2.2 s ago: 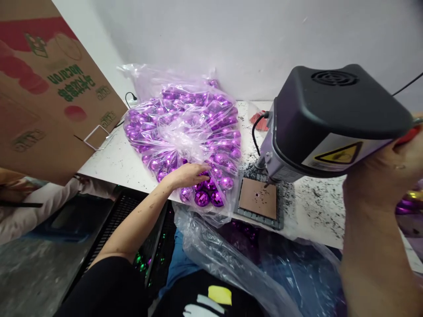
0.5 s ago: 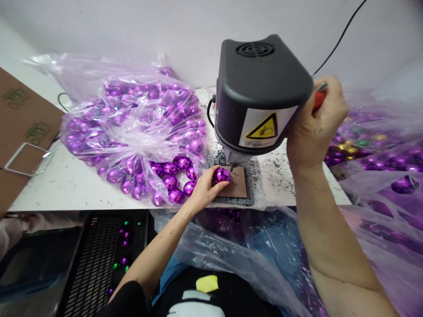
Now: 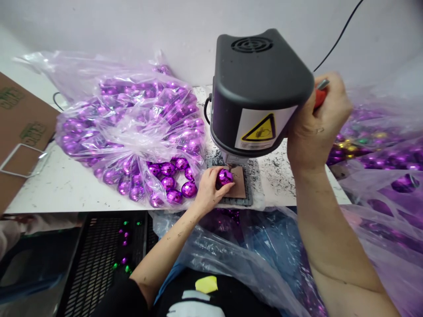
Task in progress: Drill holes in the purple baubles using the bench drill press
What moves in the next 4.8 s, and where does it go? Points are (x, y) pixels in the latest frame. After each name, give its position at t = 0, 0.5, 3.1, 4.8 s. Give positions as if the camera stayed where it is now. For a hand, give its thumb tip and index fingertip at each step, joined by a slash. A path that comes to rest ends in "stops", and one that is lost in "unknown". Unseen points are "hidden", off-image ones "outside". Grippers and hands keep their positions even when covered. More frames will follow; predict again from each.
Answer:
purple bauble: (189, 189) (189, 189) (189, 189) (229, 177)
left hand: (233, 182)/(226, 169) (236, 183)/(229, 169) (195, 193)/(194, 182) (236, 180)/(229, 172)

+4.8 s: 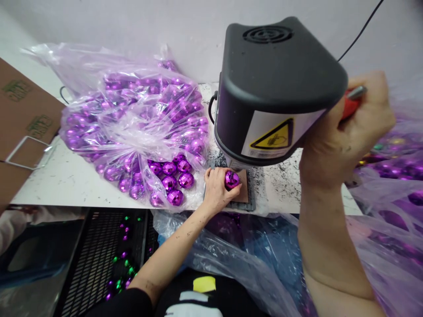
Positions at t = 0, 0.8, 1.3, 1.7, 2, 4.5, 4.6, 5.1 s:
drill press lever with red grip: (350, 104) (308, 192) (302, 195) (287, 193) (352, 144) hidden (347, 100) (316, 187)
purple bauble: (186, 180) (186, 180) (186, 180) (186, 180) (186, 180) (232, 180) stops
right hand: (344, 84)/(316, 106) (284, 180)/(287, 177) (284, 180)/(280, 181) (273, 182)/(267, 185) (327, 131)/(313, 135) unknown

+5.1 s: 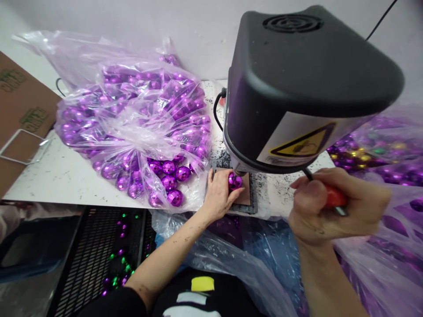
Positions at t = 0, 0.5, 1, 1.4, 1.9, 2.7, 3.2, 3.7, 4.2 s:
drill press lever with red grip: (332, 196) (321, 203) (313, 204) (302, 202) (388, 129) (382, 116) (380, 111) (378, 106) (377, 101)
purple bauble: (235, 181) (235, 181) (234, 182) (236, 181) (233, 212) hidden hidden hidden hidden
purple bauble: (183, 173) (183, 173) (183, 173) (183, 173) (183, 173) (178, 169) (220, 182) (227, 181) (230, 182)
left hand: (241, 187)/(235, 174) (241, 187)/(236, 174) (241, 187)/(235, 174) (241, 187)/(235, 175) (240, 220)/(238, 199) (185, 172)/(180, 159) (218, 177)/(221, 170) (233, 186)/(228, 171) (238, 188)/(233, 173)
right hand: (302, 181)/(306, 181) (296, 186)/(292, 184) (293, 189)/(285, 190) (286, 190)/(281, 187) (393, 100)/(340, 118) (397, 85)/(339, 112) unknown

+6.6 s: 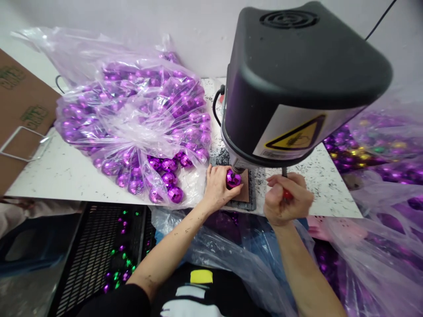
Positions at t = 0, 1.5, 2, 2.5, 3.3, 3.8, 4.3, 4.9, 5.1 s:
drill press lever with red grip: (287, 195) hidden hidden hidden (370, 94) (372, 94) (374, 120) (323, 195) (323, 197)
purple bauble: (175, 195) (185, 186) (157, 197) (154, 194) (222, 180) (233, 178) stops
left hand: (239, 184)/(233, 172) (187, 190)/(184, 175) (156, 196)/(151, 190) (152, 196)/(154, 181) (228, 182)/(225, 171) (240, 180)/(232, 172) stops
right hand: (274, 184)/(272, 181) (364, 82)/(322, 104) unknown

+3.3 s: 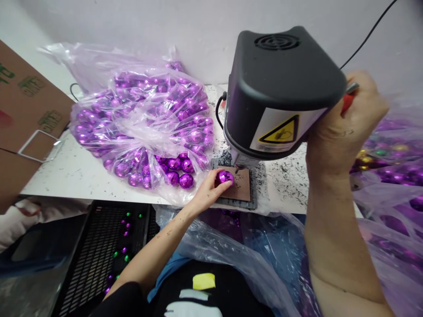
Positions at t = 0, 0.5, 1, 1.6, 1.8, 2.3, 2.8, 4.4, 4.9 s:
drill press lever with red grip: (347, 100) (349, 100) (351, 120) (315, 187) (315, 189) (312, 193) (301, 196) (346, 103) (347, 100)
purple bauble: (225, 180) (235, 178) (235, 179) (235, 177) (235, 177) (236, 178) (236, 177) hidden hidden
purple bauble: (186, 180) (186, 180) (186, 180) (186, 180) (186, 180) (186, 180) (186, 180) (181, 171) (221, 179)
left hand: (230, 181)/(228, 171) (241, 180)/(234, 172) (244, 181)/(236, 172) (242, 182)/(235, 172) (242, 182)/(235, 172) (241, 182)/(235, 173) (241, 182)/(236, 172) (189, 177)/(184, 160) (227, 181)/(222, 170)
right hand: (339, 75)/(320, 102) (338, 74)/(319, 103) (347, 94)/(320, 118) (291, 172)/(292, 175) (291, 173)/(291, 174) (288, 180)/(284, 170) (280, 185)/(280, 175) (337, 76)/(316, 106) (345, 74)/(321, 105)

